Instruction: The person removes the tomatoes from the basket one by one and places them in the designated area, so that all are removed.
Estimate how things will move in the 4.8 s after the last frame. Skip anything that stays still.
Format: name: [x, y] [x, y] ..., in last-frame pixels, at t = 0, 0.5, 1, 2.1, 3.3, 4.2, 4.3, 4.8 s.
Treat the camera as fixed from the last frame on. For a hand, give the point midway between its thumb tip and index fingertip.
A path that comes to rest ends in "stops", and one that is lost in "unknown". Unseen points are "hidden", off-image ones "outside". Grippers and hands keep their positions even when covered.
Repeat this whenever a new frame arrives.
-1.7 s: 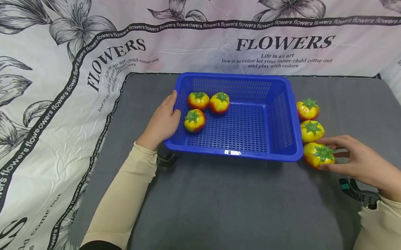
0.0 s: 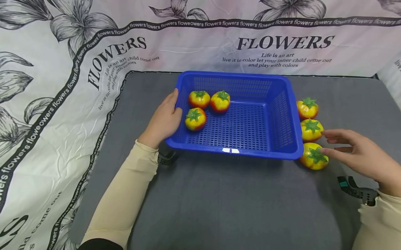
right hand: [322, 141] [329, 125] [320, 114] [267, 90] [227, 83] [220, 96] [220, 97] [224, 104]

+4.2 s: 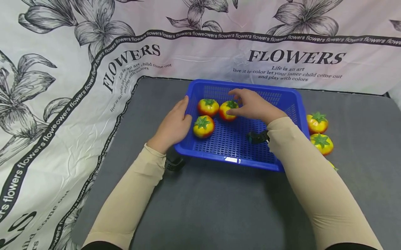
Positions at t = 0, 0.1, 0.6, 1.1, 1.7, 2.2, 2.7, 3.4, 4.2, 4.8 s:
yellow-red tomato: [229, 111] [229, 111] [233, 114] [233, 116] [236, 112] [240, 108] [248, 105] [254, 106] [275, 100] [297, 96]
right hand: [230, 104] [230, 105] [233, 113] [233, 114] [236, 110] [240, 105] [248, 101] [254, 102] [276, 96] [301, 90]

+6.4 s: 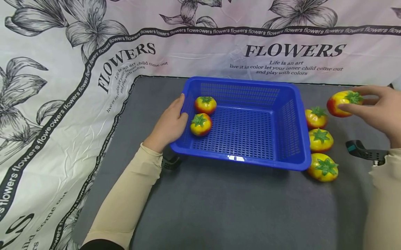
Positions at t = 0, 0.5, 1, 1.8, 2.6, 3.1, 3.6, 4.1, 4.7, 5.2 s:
yellow-red tomato: [343, 104] [348, 113] [345, 119] [340, 120] [341, 120] [337, 121] stops
right hand: [352, 97] [359, 106] [353, 113] [348, 115] [351, 114] [355, 113] [353, 102] [340, 97] [320, 88] [304, 81]

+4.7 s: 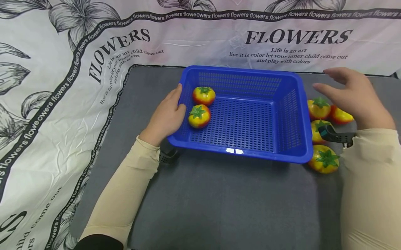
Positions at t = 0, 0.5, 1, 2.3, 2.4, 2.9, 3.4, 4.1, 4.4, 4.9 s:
right hand: [324, 78] [308, 71] [288, 69] [240, 69] [234, 69] [212, 79] [205, 91] [202, 109] [202, 113] [201, 118]

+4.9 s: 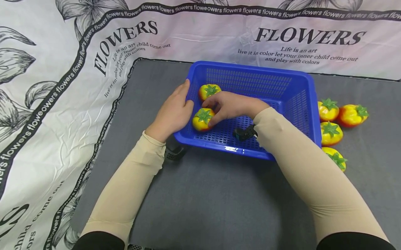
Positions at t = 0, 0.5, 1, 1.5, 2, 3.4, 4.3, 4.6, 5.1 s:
yellow-red tomato: [204, 120] [204, 121] [207, 115] [213, 108] [218, 103] [239, 101] [261, 100] [269, 100] [281, 101]
right hand: [208, 116] [209, 118] [213, 112] [219, 105] [222, 101] [244, 99] [265, 98] [275, 98] [287, 99]

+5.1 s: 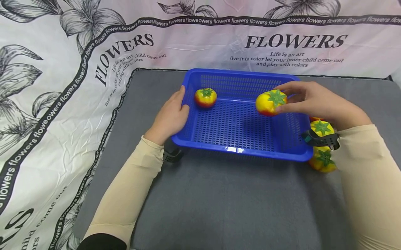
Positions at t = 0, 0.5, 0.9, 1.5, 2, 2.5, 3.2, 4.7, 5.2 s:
yellow-red tomato: [271, 103] [285, 99] [298, 99] [322, 104] [341, 114] [352, 127] [351, 136] [346, 134] [346, 134]
right hand: [276, 100] [291, 98] [304, 98] [331, 99] [352, 110] [360, 122] [361, 134] [363, 126] [366, 119]

